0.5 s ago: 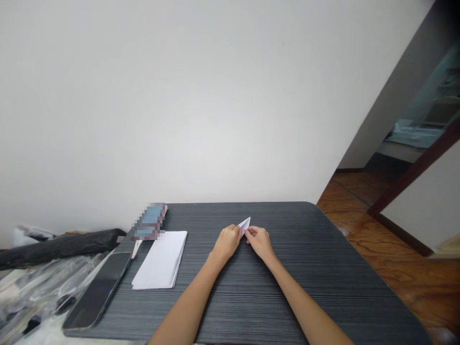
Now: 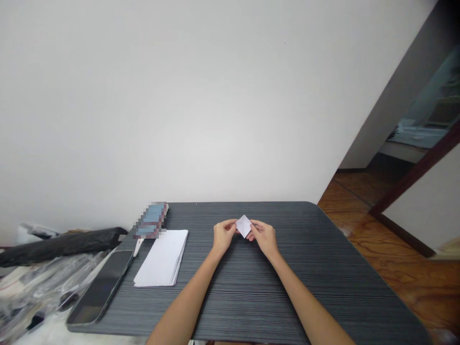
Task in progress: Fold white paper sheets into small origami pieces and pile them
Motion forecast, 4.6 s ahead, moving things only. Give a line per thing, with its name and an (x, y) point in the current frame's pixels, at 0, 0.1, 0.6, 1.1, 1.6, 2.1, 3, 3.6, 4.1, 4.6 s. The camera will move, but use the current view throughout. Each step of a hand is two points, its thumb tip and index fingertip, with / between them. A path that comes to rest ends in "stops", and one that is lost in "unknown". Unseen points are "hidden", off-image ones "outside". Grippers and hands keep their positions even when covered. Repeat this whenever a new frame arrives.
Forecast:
small folded white origami piece: (244, 226) (243, 225) (241, 229) (242, 232) (241, 231) (243, 232) (241, 233) (241, 230) (244, 236) (243, 236)
left hand: (238, 224)/(240, 221) (237, 223)/(239, 220) (240, 225)/(239, 223) (243, 230)/(241, 227) (241, 227)/(239, 225) (243, 229)/(240, 227) (237, 223)/(239, 227) (241, 229)/(239, 218) (242, 243)/(246, 238) (237, 238)/(242, 238)
right hand: (250, 224)/(247, 221) (249, 224)/(246, 219) (249, 229)/(244, 228) (248, 229)/(246, 228) (248, 232)/(242, 225) (251, 228)/(244, 225) (244, 236)/(241, 234) (246, 235)/(246, 225) (250, 240)/(248, 241) (251, 236)/(247, 239)

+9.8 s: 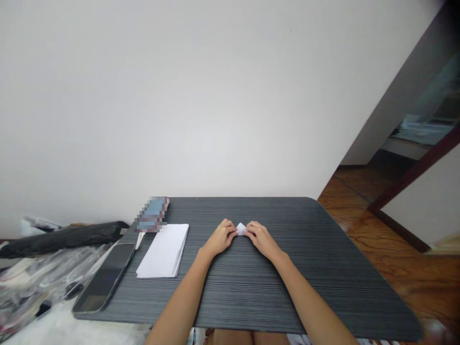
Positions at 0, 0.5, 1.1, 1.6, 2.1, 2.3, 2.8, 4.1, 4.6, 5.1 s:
small folded white origami piece: (241, 229) (240, 228) (240, 227) (239, 225) (238, 227) (242, 229) (240, 228) (240, 221) stops
left hand: (237, 232)/(239, 235) (235, 229)/(236, 229) (234, 228)/(235, 227) (233, 226)/(234, 229) (234, 227)/(233, 225) (235, 228)/(241, 230) (231, 233)/(236, 234) (238, 224)/(238, 229) (238, 223)/(241, 217) (234, 217)/(237, 217)
right hand: (246, 232)/(244, 237) (245, 229)/(243, 229) (245, 228)/(243, 227) (244, 229)/(244, 231) (244, 229)/(243, 225) (244, 229)/(240, 227) (256, 241)/(245, 231) (241, 224)/(239, 226) (243, 221)/(241, 224) (246, 220)/(241, 217)

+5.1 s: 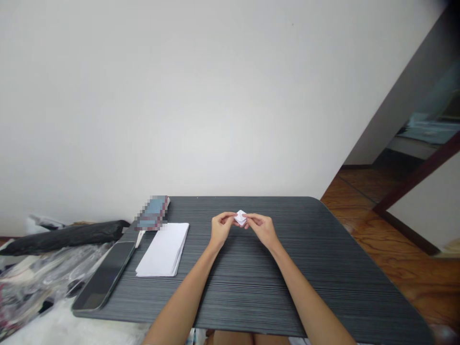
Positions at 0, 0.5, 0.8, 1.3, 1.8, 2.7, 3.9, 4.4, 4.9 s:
left hand: (235, 216)/(238, 216) (244, 225)/(241, 215) (245, 227)/(242, 229) (242, 222)/(246, 222) (238, 220)/(242, 218) (239, 227)/(242, 217) (239, 226)/(241, 222) (238, 222)/(238, 213) (240, 223)/(239, 222)

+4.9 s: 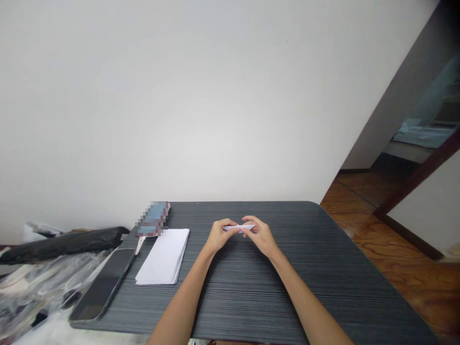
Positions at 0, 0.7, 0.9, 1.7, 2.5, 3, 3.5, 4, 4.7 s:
small folded white origami piece: (239, 227) (238, 231) (240, 232) (244, 229) (305, 219) (304, 223) stops
white paper sheet: (163, 256) (163, 256) (163, 256) (163, 256) (163, 256) (163, 256) (157, 261) (162, 257) (224, 234)
left hand: (240, 229)/(239, 228) (241, 236)/(241, 236) (242, 235)/(240, 239) (237, 229)/(239, 239) (225, 222)/(228, 222) (192, 223)/(188, 217) (188, 240)/(185, 228) (185, 238)/(183, 229) (215, 215)/(216, 219)
right hand: (242, 229)/(242, 221) (244, 228)/(242, 231) (241, 234)/(238, 234) (248, 230)/(242, 228) (307, 221)/(312, 219) (311, 217)/(322, 209) (297, 216)/(301, 208) (295, 216)/(298, 208) (259, 220)/(251, 221)

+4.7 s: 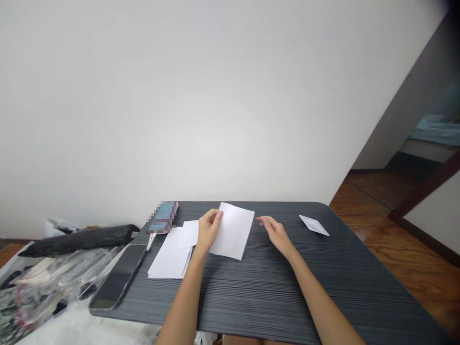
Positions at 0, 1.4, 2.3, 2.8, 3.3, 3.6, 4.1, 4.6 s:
white paper sheet: (231, 231) (264, 220) (259, 225) (264, 219) (265, 231) (264, 235) (264, 227) (266, 233)
white paper sheet: (189, 234) (200, 231) (182, 251) stops
left hand: (222, 213)/(224, 218) (213, 239)/(217, 221) (196, 259)/(200, 239) (244, 218)/(242, 211) (239, 221)/(241, 224) (246, 222)/(244, 220) (256, 228)/(257, 226) (254, 225)/(255, 218)
right hand: (265, 220)/(257, 220) (270, 220)/(266, 215) (265, 223)/(260, 219) (268, 219)/(262, 217) (268, 225)/(265, 224) (267, 224)/(260, 221) (269, 224)/(264, 224) (264, 226)/(262, 229)

